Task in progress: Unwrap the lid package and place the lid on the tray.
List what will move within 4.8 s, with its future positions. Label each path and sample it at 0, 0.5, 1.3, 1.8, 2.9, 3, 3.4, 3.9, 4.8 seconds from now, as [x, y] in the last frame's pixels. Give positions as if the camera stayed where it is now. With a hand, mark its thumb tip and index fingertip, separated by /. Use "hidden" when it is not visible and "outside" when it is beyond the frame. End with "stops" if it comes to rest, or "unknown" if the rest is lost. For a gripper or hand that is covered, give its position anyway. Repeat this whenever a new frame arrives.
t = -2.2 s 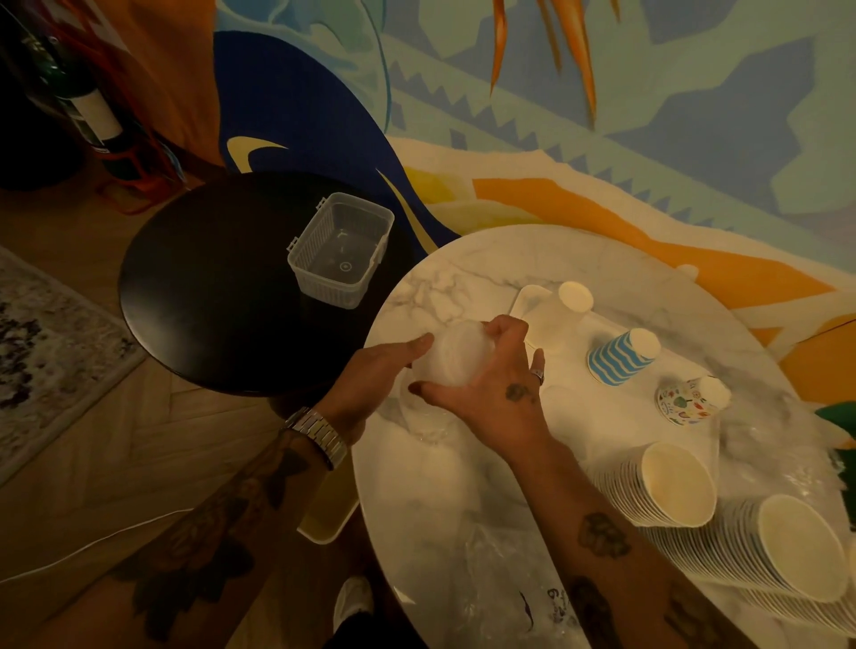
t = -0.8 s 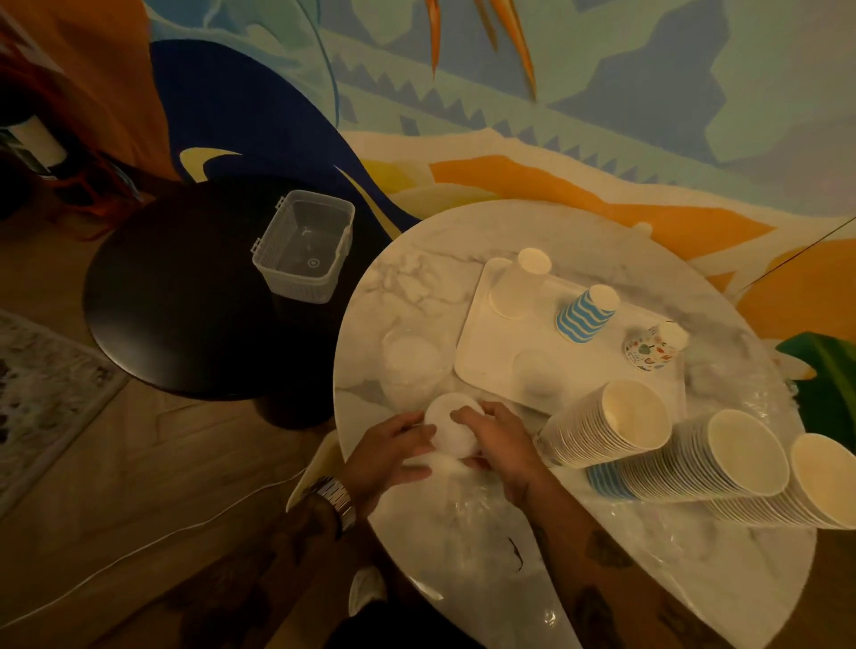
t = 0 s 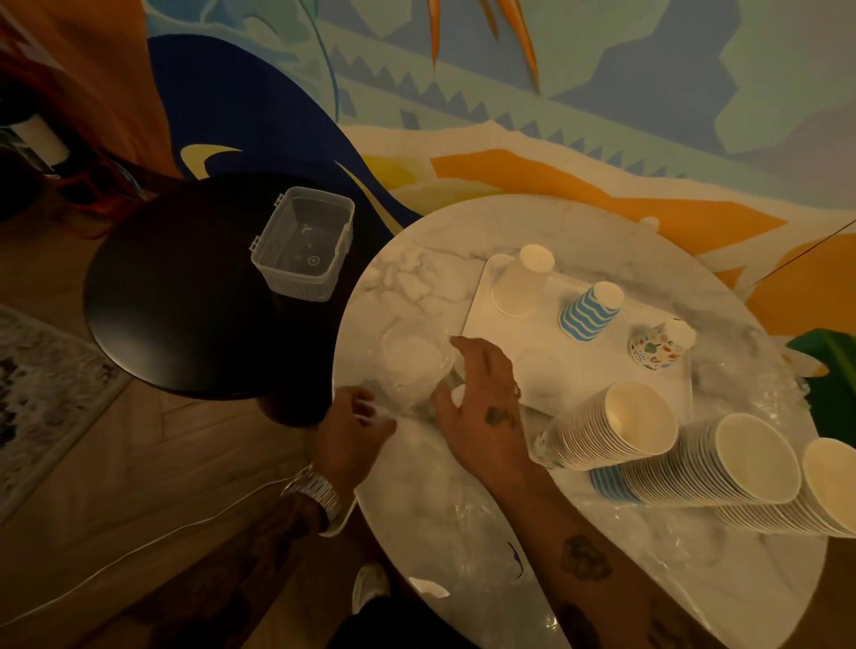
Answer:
stack of translucent lids: [412, 364] [389, 368] [380, 368] [336, 384] [372, 347] [378, 349] [405, 351] [418, 343] [481, 355]
clear plastic lid wrapper: [408, 371] [384, 372] [374, 369] [322, 384] [359, 352] [363, 354] [356, 356] [360, 358] [359, 393]
left hand: [397, 421]/[375, 396] [402, 397]/[378, 372] [371, 388]/[376, 388] [324, 388]/[340, 406] [326, 327]/[335, 322] [328, 322]/[345, 321] [362, 301]/[375, 298] [368, 333]/[368, 314] [366, 342]/[362, 355]
right hand: [442, 381]/[454, 339] [399, 388]/[397, 346] [372, 390]/[387, 368] [343, 392]/[352, 385] [417, 337]/[414, 315] [429, 331]/[413, 319] [391, 357]/[431, 320] [414, 348]/[441, 313] [488, 347]/[503, 347]

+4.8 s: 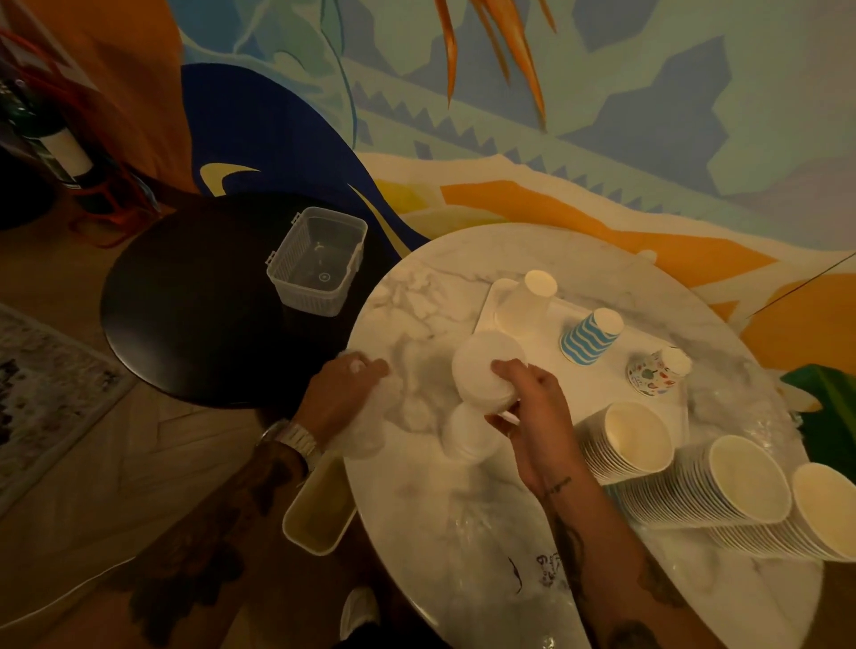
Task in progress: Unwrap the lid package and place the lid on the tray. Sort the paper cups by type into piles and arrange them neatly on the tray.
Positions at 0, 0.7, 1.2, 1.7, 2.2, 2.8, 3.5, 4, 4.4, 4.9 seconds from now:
stack of translucent lids: [487, 371] [486, 403] stops
clear plastic lid wrapper: [370, 401] [440, 430] [424, 432] outside outside outside outside stops
tall stack of white paper cups: [800, 518] [800, 518] [800, 518] [800, 518] [800, 518] [800, 518] [800, 518] [797, 524] outside outside
left hand: [377, 355]/[372, 368] [454, 446]/[447, 421] [441, 447]/[423, 418] [488, 526]/[509, 474] [594, 624]/[550, 580] [559, 598]/[551, 594] [575, 587]/[556, 544] [647, 613]/[639, 587] [685, 582]/[673, 545] outside
right hand: [494, 363]/[507, 365] [502, 393]/[492, 404] [506, 403]/[535, 398] [500, 532]/[514, 463] outside/[705, 629] outside/[622, 596] [734, 628]/[729, 620] [697, 555]/[743, 512] [751, 549]/[797, 517] outside

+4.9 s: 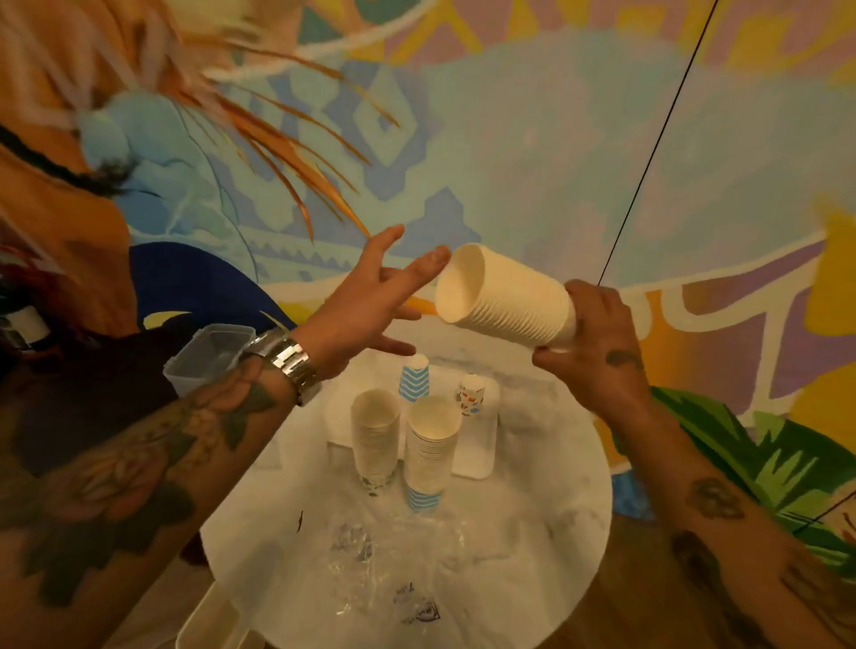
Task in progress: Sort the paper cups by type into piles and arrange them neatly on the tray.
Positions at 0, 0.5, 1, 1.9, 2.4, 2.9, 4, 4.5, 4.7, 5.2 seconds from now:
tall stack of white paper cups: [506, 298] [377, 269] [298, 217] [314, 254] [290, 285] [259, 277] [280, 276] [300, 267] [305, 268] [305, 276]
small bunch of white paper cups: hidden hidden hidden hidden [362, 244] [351, 315] [339, 338] stops
left hand: [442, 248]/[411, 220] [368, 276]/[377, 280] [310, 240]/[316, 231] [325, 283]/[315, 266] [306, 309]/[293, 303] [278, 301]/[270, 303] [295, 298]/[284, 292] [316, 301]/[300, 284] stops
right hand: [529, 356]/[554, 298] [432, 265]/[396, 207] [349, 193]/[375, 165] [307, 265]/[351, 251] [342, 277]/[373, 265] [332, 352]/[370, 327] [350, 294]/[367, 275] [295, 283]/[323, 278] [293, 287]/[326, 279] [306, 286]/[336, 280]

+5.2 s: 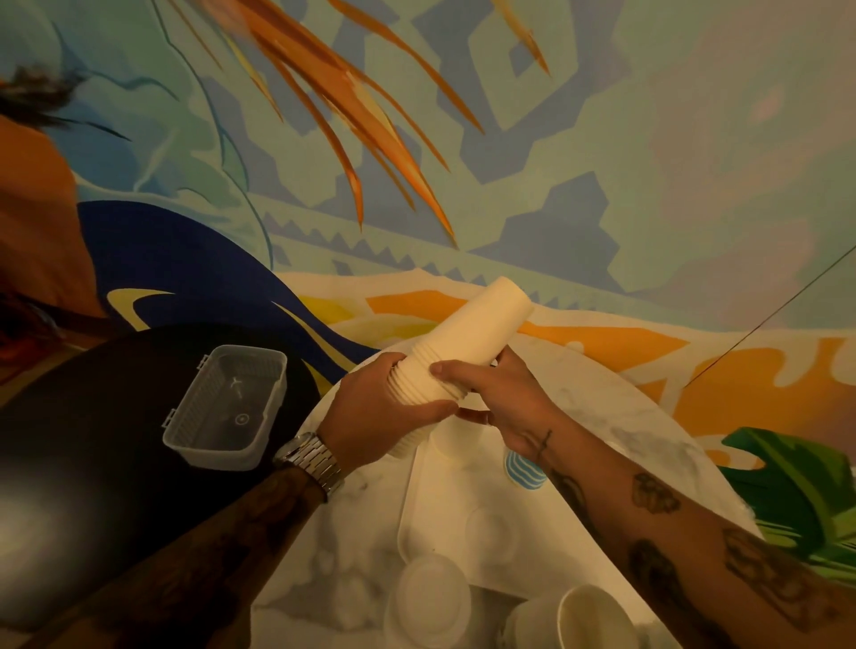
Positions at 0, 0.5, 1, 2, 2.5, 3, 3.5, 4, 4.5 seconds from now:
tall stack of white paper cups: [441, 361] [422, 383] [374, 359] [371, 350] [425, 353] [459, 368] [465, 372] [427, 402] [363, 351]
small bunch of white paper cups: hidden [496, 315] [500, 358] [467, 410] [468, 419] [468, 419] [468, 419] [468, 419] hidden
small bunch of white paper cups: hidden hidden hidden hidden hidden hidden hidden [530, 320] [476, 392]
left hand: [454, 399]/[411, 350] [445, 411]/[410, 363] [378, 366]/[373, 372] [385, 378]/[377, 359] [446, 397]/[411, 352] [470, 436]/[429, 350] [462, 425]/[427, 376] [439, 443]/[405, 402] [363, 382]/[363, 369]
right hand: [432, 369]/[459, 340] [453, 349]/[479, 323] [461, 399]/[504, 352] [463, 443]/[494, 382] [433, 369]/[452, 346] [417, 395]/[453, 363] [435, 395]/[462, 367] [482, 347]/[510, 325] [446, 435]/[483, 388]

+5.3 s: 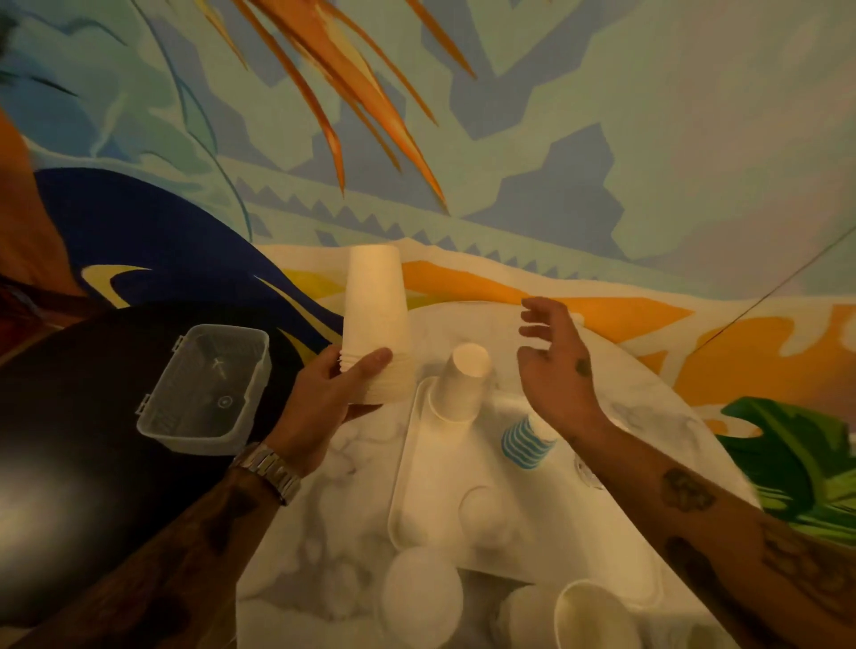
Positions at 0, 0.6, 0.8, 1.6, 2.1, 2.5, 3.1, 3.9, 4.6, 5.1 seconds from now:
tall stack of white paper cups: [376, 321] [467, 334] [467, 336] [376, 333] [379, 294] [421, 296] [483, 326] [485, 356] stops
small bunch of white paper cups: hidden hidden hidden [521, 312] [465, 366] [470, 385] [470, 385] hidden hidden hidden
left hand: [383, 356]/[373, 341] [482, 391]/[425, 318] [481, 404]/[420, 331] [386, 375]/[363, 349] [389, 347]/[366, 311] [435, 350]/[407, 309] [494, 378]/[461, 323] [491, 404]/[441, 332] outside/[746, 646] outside/[738, 607]
right hand: [524, 349]/[525, 301] [410, 376]/[453, 324] [424, 378]/[469, 325] [470, 358]/[521, 309] [436, 417]/[478, 368] [485, 399]/[496, 354] [554, 411]/[561, 384] [591, 423]/[594, 395] [767, 639]/[741, 587] outside/[633, 624]

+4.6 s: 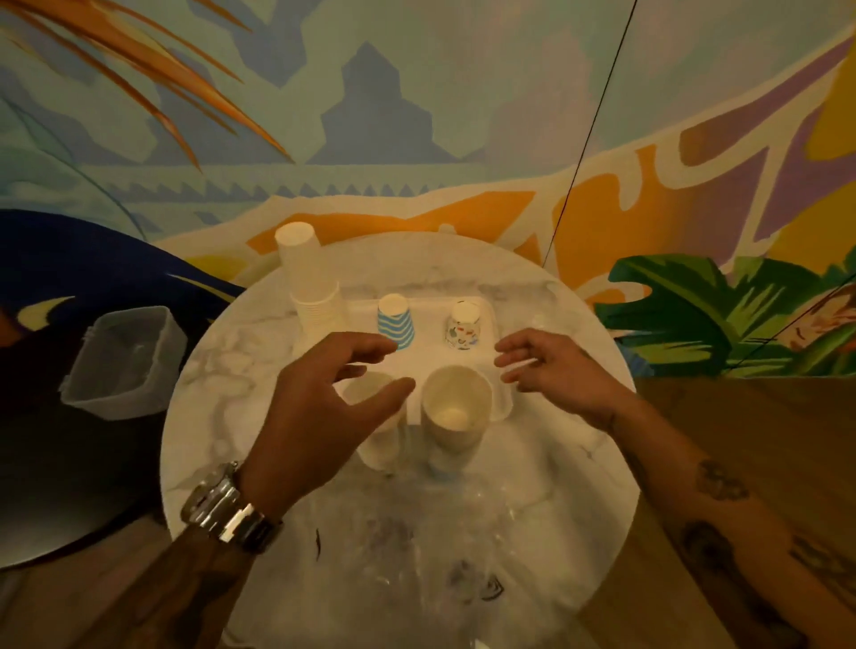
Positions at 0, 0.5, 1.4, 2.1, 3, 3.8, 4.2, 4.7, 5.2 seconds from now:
tall stack of blue zigzag paper cups: [453, 415] [457, 420] [509, 278] [442, 201] [317, 235] [202, 247] [217, 243] [302, 237] [327, 241]
small bunch of blue zigzag paper cups: hidden hidden hidden hidden [381, 43] [368, 285] [370, 295] stops
left hand: [410, 383]/[396, 341] [486, 439]/[439, 342] [410, 296]/[397, 275] [445, 281]/[403, 221] [331, 220]/[313, 226] [184, 246]/[220, 240] [201, 246]/[229, 237] [301, 230]/[309, 234] [337, 267]/[310, 242]
right hand: [517, 381]/[496, 353] [452, 489]/[462, 420] [577, 304]/[572, 220] [430, 188]/[441, 139] [358, 140]/[375, 108] [374, 333]/[398, 295] [409, 336]/[423, 296] [310, 227]/[320, 205] [322, 240]/[340, 213]

